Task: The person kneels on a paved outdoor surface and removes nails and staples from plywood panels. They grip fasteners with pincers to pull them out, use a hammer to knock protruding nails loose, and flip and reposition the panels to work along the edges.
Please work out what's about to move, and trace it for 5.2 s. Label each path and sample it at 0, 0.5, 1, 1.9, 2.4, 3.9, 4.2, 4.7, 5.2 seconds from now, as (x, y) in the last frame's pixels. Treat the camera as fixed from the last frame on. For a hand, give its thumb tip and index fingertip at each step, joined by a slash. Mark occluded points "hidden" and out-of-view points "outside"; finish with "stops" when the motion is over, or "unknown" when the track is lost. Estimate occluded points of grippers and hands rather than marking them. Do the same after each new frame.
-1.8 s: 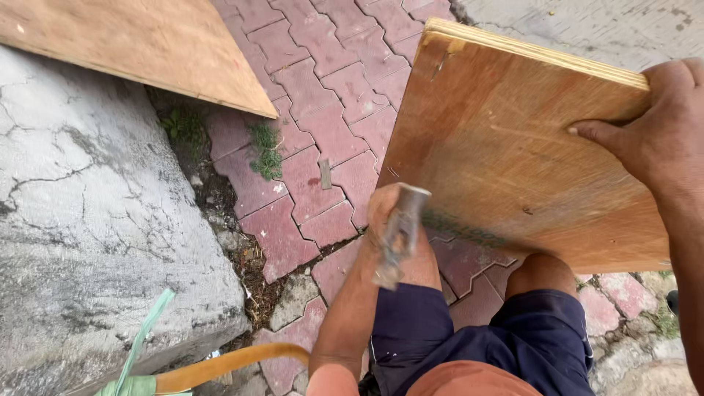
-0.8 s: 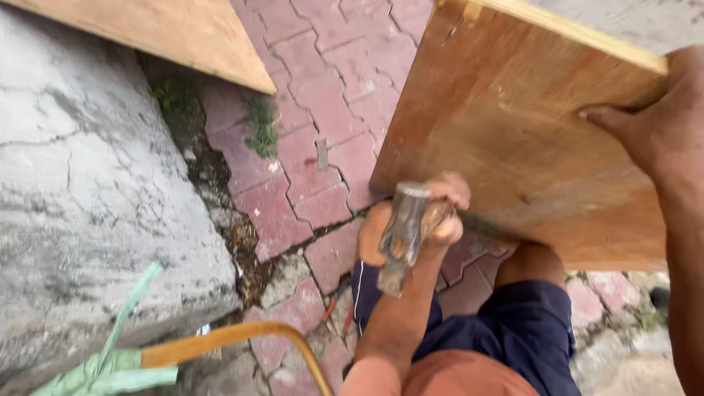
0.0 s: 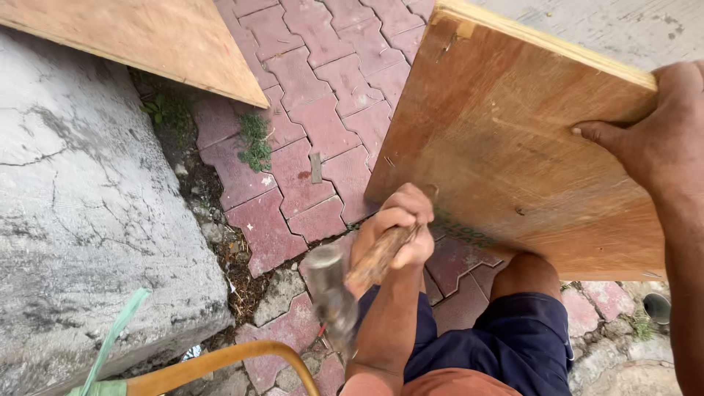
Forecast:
plywood panel with green logo: (523, 154) (585, 179) (622, 203) (644, 194) (634, 192) (647, 195) (646, 189) (595, 195) (603, 203)
wooden-handled hammer: (368, 264) (376, 191) outside (544, 3) (520, 0) (595, 21) (657, 12) outside (459, 205)
left hand: (395, 256)/(414, 212) (400, 209)/(409, 195) (638, 27)/(591, 14) (531, 53)/(485, 42) (503, 52)/(470, 38) (565, 67)/(531, 62) (635, 71)/(582, 63) outside (490, 234)/(487, 220)
right hand: (585, 124)/(642, 93) (564, 133)/(618, 95) (561, 121)/(626, 75) (536, 115)/(579, 90) (509, 112)/(530, 93) (544, 109)/(584, 94) (546, 108)/(583, 92) (530, 130)/(576, 93) (528, 125)/(574, 93)

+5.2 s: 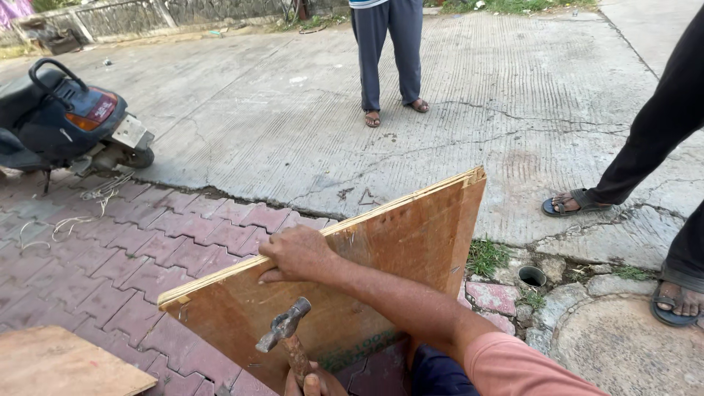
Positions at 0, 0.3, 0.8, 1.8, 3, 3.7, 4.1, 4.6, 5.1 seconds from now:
plywood panel with green logo: (347, 286) (350, 278) (322, 288) (296, 296) (296, 296) (307, 295) stops
wooden-handled hammer: (295, 352) (291, 363) (238, 350) outside outside (283, 349) (283, 393) (251, 315) (261, 341)
left hand: (328, 353)/(328, 343) (307, 382)/(303, 361) (255, 369)/(255, 348) (252, 380)/(249, 355) (277, 391)/(274, 358) (286, 336)/(273, 333) (270, 353)/(265, 352) (251, 329)/(241, 328) (273, 355)/(287, 336)
right hand: (263, 286)/(275, 253) (264, 281)/(272, 256) (245, 267)/(264, 252) (246, 264)/(265, 249) (248, 260)/(271, 246) (257, 260)/(279, 244) stops

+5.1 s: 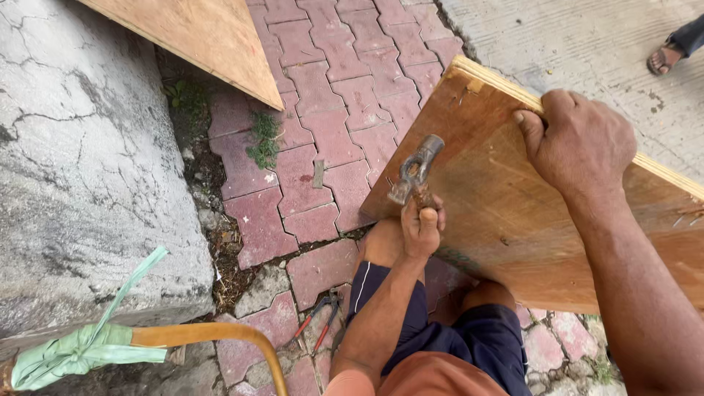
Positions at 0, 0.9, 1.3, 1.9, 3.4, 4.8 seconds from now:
plywood panel with green logo: (517, 204) (519, 201) (507, 233) (474, 249) (601, 226) (581, 223)
wooden-handled hammer: (420, 189) (416, 217) (365, 148) (302, 217) (360, 83) (353, 103)
left hand: (428, 215)/(438, 205) (439, 211)/(440, 189) (397, 173)/(392, 150) (359, 244)/(342, 227) (389, 85)/(378, 88) (386, 106)/(368, 98)
right hand: (517, 114)/(559, 131) (517, 105)/(555, 117) (495, 196)/(523, 179) (491, 288)/(475, 256) outside outside

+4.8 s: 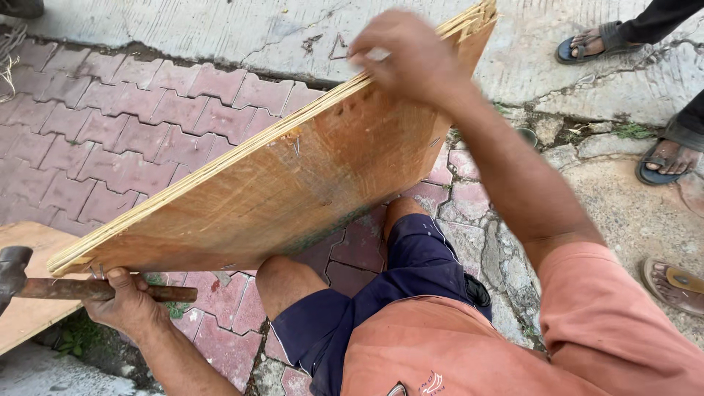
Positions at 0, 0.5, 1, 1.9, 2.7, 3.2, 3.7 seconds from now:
plywood panel with green logo: (303, 176) (301, 194) (301, 187) (302, 170) (336, 118) (285, 166) (291, 176)
wooden-handled hammer: (88, 290) (69, 275) (215, 336) hidden hidden hidden hidden
left hand: (114, 261)/(102, 268) (121, 260)/(101, 261) (217, 317)/(226, 328) (221, 253)/(225, 238) (210, 169)/(191, 168) (186, 186)/(155, 190) (229, 159)/(202, 167)

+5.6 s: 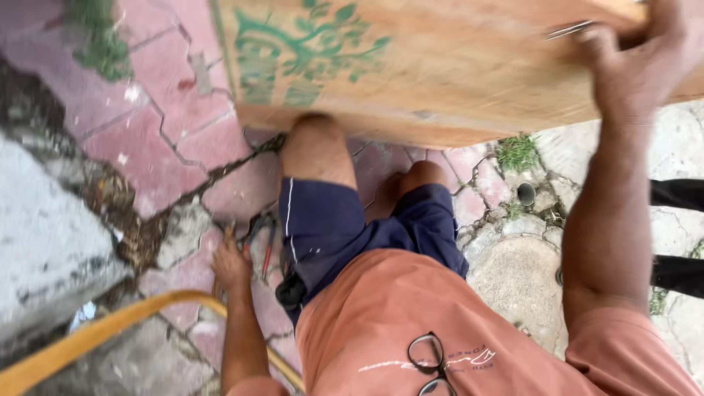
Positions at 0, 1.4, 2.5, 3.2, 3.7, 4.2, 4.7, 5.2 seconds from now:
plywood panel with green logo: (440, 72) (469, 77) (489, 77) (496, 84) (491, 69) (486, 79) (486, 84) (488, 86)
red-handled pincers: (261, 241) (405, 163) (490, 129) (510, 138) (409, 77) (413, 75) (411, 73) (408, 70)
left hand: (251, 239)/(236, 228) (380, 194)/(397, 174) (486, 157)/(485, 137) (513, 156)/(507, 131) (424, 108)/(442, 71) (395, 126)/(403, 122) (388, 113)/(407, 76) (380, 117)/(400, 68)
right hand: (601, 34)/(646, 22) (523, 46)/(568, 29) (516, 59)/(562, 28) (517, 65)/(562, 41) (525, 25)/(570, 1) (511, 52)/(563, 20) (503, 53)/(557, 22) (497, 61)/(547, 25)

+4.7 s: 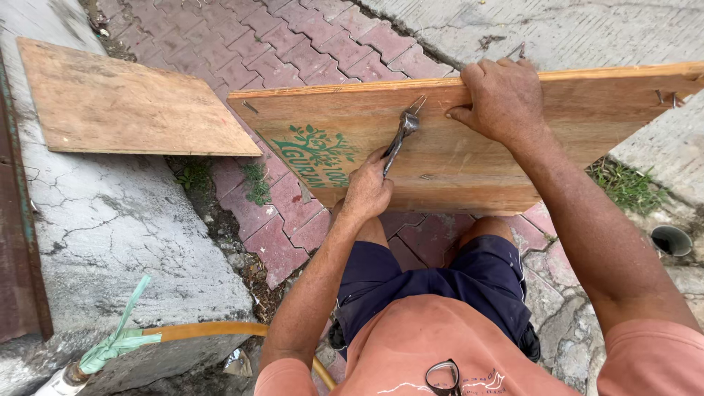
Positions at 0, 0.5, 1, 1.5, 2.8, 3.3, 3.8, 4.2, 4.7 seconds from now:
plywood panel with green logo: (445, 141) (444, 142) (445, 143) (444, 142) (451, 142) (442, 142) (428, 137) stops
red-handled pincers: (394, 152) (389, 151) (390, 155) (390, 158) (379, 187) (381, 173) (414, 182) (421, 182) (438, 178)
left hand: (385, 182)/(394, 155) (378, 186)/(385, 152) (381, 188)/(392, 159) (385, 188)/(394, 177) (390, 196)/(398, 198) (392, 179)/(400, 182) (430, 178)/(427, 174) (440, 178)/(434, 171) (458, 191)/(454, 180)
right hand: (451, 117)/(474, 85) (444, 124)/(463, 91) (441, 127)/(458, 95) (440, 129)/(457, 96) (429, 121)/(448, 91) (442, 121)/(466, 91) (459, 114)/(471, 85) (464, 112)/(476, 82) (467, 114)/(479, 82)

